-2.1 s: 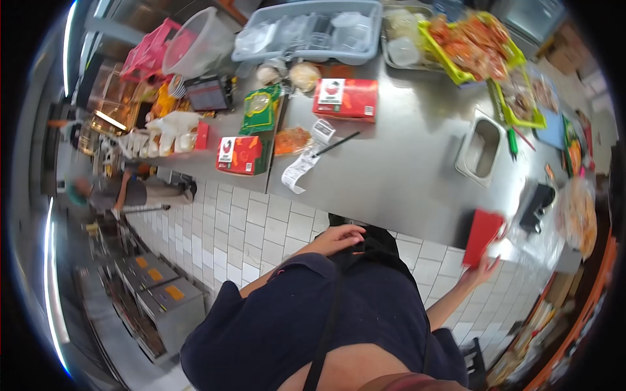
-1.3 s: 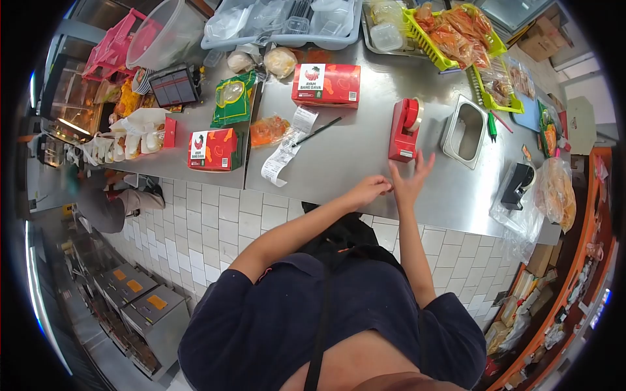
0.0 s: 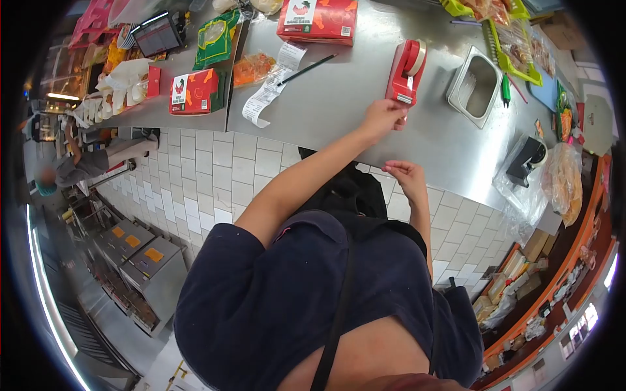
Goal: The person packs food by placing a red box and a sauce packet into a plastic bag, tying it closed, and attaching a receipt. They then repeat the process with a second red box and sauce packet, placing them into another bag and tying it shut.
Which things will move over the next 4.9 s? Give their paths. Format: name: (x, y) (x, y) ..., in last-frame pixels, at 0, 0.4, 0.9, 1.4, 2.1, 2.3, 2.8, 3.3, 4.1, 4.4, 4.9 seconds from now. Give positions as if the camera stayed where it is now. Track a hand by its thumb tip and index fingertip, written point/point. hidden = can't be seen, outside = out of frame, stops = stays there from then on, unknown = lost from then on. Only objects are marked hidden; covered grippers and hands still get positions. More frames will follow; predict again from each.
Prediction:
red food box: (317, 20) (317, 20) (330, 15) (344, 26) (378, 19) stops
red food box: (196, 92) (196, 92) (196, 92) (196, 92) (196, 92) (196, 92) (196, 92) (212, 86) (206, 85) stops
left hand: (404, 107)/(408, 108) (321, 17)/(314, 10) (320, 27)/(320, 13) (314, 18)/outside (403, 112)/(407, 115) (396, 122)/(399, 128) (159, 84)/(153, 81) (194, 110)/(198, 87) (200, 104)/(197, 90) (196, 107)/(194, 101) (195, 109)/(190, 95)
right hand: (389, 164)/(387, 162) (327, 76)/(317, 75) (329, 63)/(325, 56) (351, 65)/(376, 73) (382, 175)/(382, 173) (379, 179)/(381, 177) (216, 139)/(217, 138) (212, 143)/(214, 141) (197, 150)/(198, 148) (195, 152)/(197, 149) (204, 152)/(204, 142)

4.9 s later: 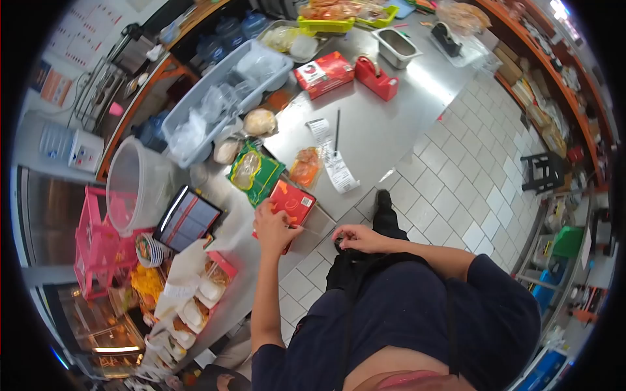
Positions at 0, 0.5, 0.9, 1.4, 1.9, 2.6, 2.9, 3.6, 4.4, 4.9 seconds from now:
red food box: (287, 210) (308, 197) (330, 61) (326, 66) stops
black tape dispenser: (446, 39) (446, 39) (446, 39) (446, 39) (446, 39) (446, 39) (446, 39) (447, 36) (413, 58) (413, 58)
clear plastic bag: hidden hidden hidden (463, 57) (463, 57) (463, 57) (463, 57) (463, 57) (446, 60) (444, 54)
left hand: (299, 224)/(286, 215) (284, 205)/(284, 182) (336, 71)/(328, 53) (390, 69)/(364, 62) (409, 40)/(386, 41) (411, 45)/(388, 47) (411, 51)/(392, 52) (438, 72)/(426, 65) (436, 69)/(426, 65) (471, 60)/(466, 48)
right hand: (343, 242)/(334, 237) (333, 176)/(339, 160) (449, 135)/(437, 125) (475, 48)/(474, 46) (469, 49)/(466, 47) (476, 59)/(470, 48) (477, 46)/(474, 38) (453, 37)/(457, 39) (459, 58)/(455, 52) (456, 59)/(454, 56)

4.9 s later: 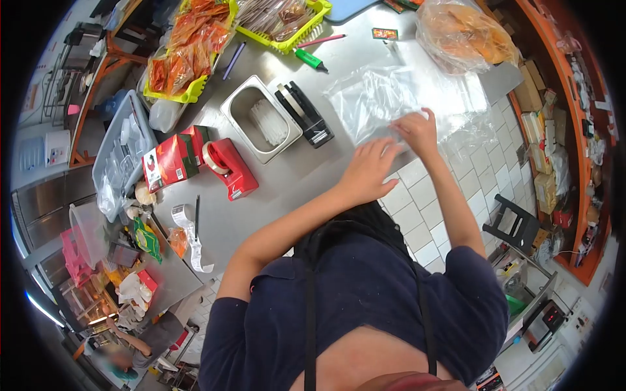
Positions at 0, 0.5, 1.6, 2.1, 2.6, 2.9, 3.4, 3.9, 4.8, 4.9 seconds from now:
red food box: (194, 146) (194, 146) (194, 146) (194, 146) (194, 146) (194, 146) (194, 146) (194, 146) (194, 146) (181, 153)
red food box: (169, 162) (169, 162) (169, 162) (169, 162) (169, 162) (169, 162) (169, 162) (168, 169) (237, 239) (235, 238)
clear plastic bag: (386, 106) (497, 169) (294, 205) (238, 258) (286, 265) (265, 271) (281, 220) (239, 236) (254, 233) (249, 232)
left hand: (395, 173)/(399, 145) (401, 113)/(402, 90) (259, 269)/(244, 252) (179, 272)/(169, 265) (193, 293)/(198, 290) (208, 311)/(209, 308) (247, 248)/(239, 227) (211, 274)/(210, 273) (222, 258)/(215, 246) (221, 264)/(211, 250)
right hand: (398, 127)/(397, 121) (536, 184)/(530, 170) (288, 246)/(293, 244) (245, 304)/(256, 293) (298, 266)/(301, 250) (265, 288)/(274, 272) (270, 243)/(261, 224) (164, 182)/(143, 155) (193, 232)/(169, 217) (182, 184)/(157, 166)

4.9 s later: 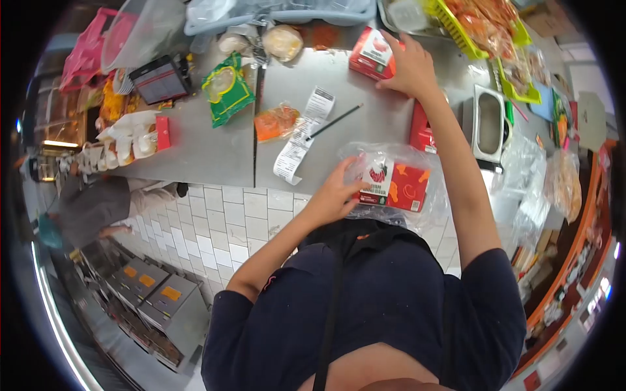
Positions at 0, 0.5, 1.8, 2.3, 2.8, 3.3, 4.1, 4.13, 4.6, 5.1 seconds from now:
red food box: (383, 57) (381, 196) (391, 174) (391, 174) (391, 174) (391, 170) (393, 180) (394, 182) (427, 243) (401, 196)
red food box: (393, 183) hidden hidden hidden hidden hidden hidden hidden (417, 319) (394, 266)
clear plastic bag: (393, 184) (379, 171) (348, 167) (357, 156) (384, 201) (406, 186) (392, 201) (393, 203) (421, 290) (400, 237)
thin translucent plastic glove: hidden hidden outside (358, 190) hidden hidden hidden hidden hidden hidden
left hand: (356, 195)/(369, 176) (343, 191)/(356, 152) (340, 197)/(358, 171) (352, 176)/(365, 145) (322, 202)/(322, 159) (394, 221)/(409, 182) (428, 208)/(441, 209) (431, 206)/(446, 208) (406, 209)/(414, 181) (381, 105)/(433, 108)
right hand: (391, 89)/(386, 46) (399, 205)/(393, 176) outside (372, 138)/(371, 131) (434, 230)/(444, 220) (414, 197)/(426, 169) (392, 199)/(393, 173) (390, 203)/(392, 176) (510, 356)/(506, 339) unknown

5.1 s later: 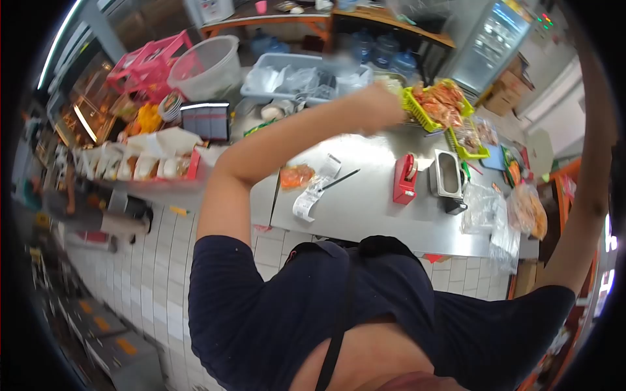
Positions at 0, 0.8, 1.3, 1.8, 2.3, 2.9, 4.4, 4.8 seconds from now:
red food box: (399, 204) (371, 184) (366, 187) (379, 184) (382, 189) (383, 184) (385, 177) (385, 177)
red food box: (404, 233) (368, 204) hidden hidden hidden hidden hidden hidden
clear plastic bag: (403, 209) (373, 191) (370, 186) (380, 180) (379, 185) (380, 185) (380, 178) (379, 179)
white zip tie: hidden hidden hidden (442, 168) hidden hidden (374, 189) (375, 185)
left hand: (391, 108)/(407, 113) (358, 189)/(365, 182) (372, 193)/(367, 190) (374, 188)/(369, 179) (370, 194)/(367, 181) (375, 188)/(370, 181) (375, 174)/(370, 178) (370, 176)/(366, 180)

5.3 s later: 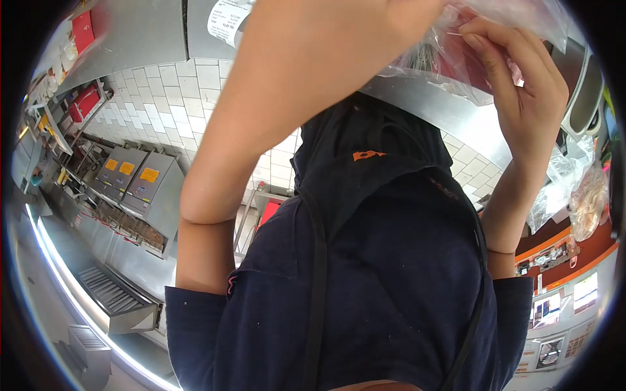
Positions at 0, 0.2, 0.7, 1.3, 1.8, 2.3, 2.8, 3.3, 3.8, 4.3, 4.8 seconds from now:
red food box: (469, 44) (469, 44) (469, 44) (469, 44) (469, 44) (436, 21) hidden hidden (419, 7) (417, 17) (443, 13)
clear plastic bag: (460, 44) (426, 50) (423, 46) (488, 6) outside (440, 16) hidden hidden (401, 25) (412, 44) (425, 52)
white zip tie: (455, 34) (423, 35) (425, 33) (424, 38) (423, 42) (484, 121) hidden hidden hidden hidden hidden
long white paper receipt: (228, 20) (228, 20) (228, 20) (228, 20) (228, 20) outside hidden (50, 84) hidden hidden outside
left hand: (464, 3)/outside outside outside (428, 14)/outside (390, 72)/(447, 46) unknown
right hand: (476, 41)/(474, 27) (445, 45)/(457, 36) (448, 44)/(455, 40) (436, 44)/(444, 29) (440, 45)/(458, 27) (543, 86)/(531, 50) unknown

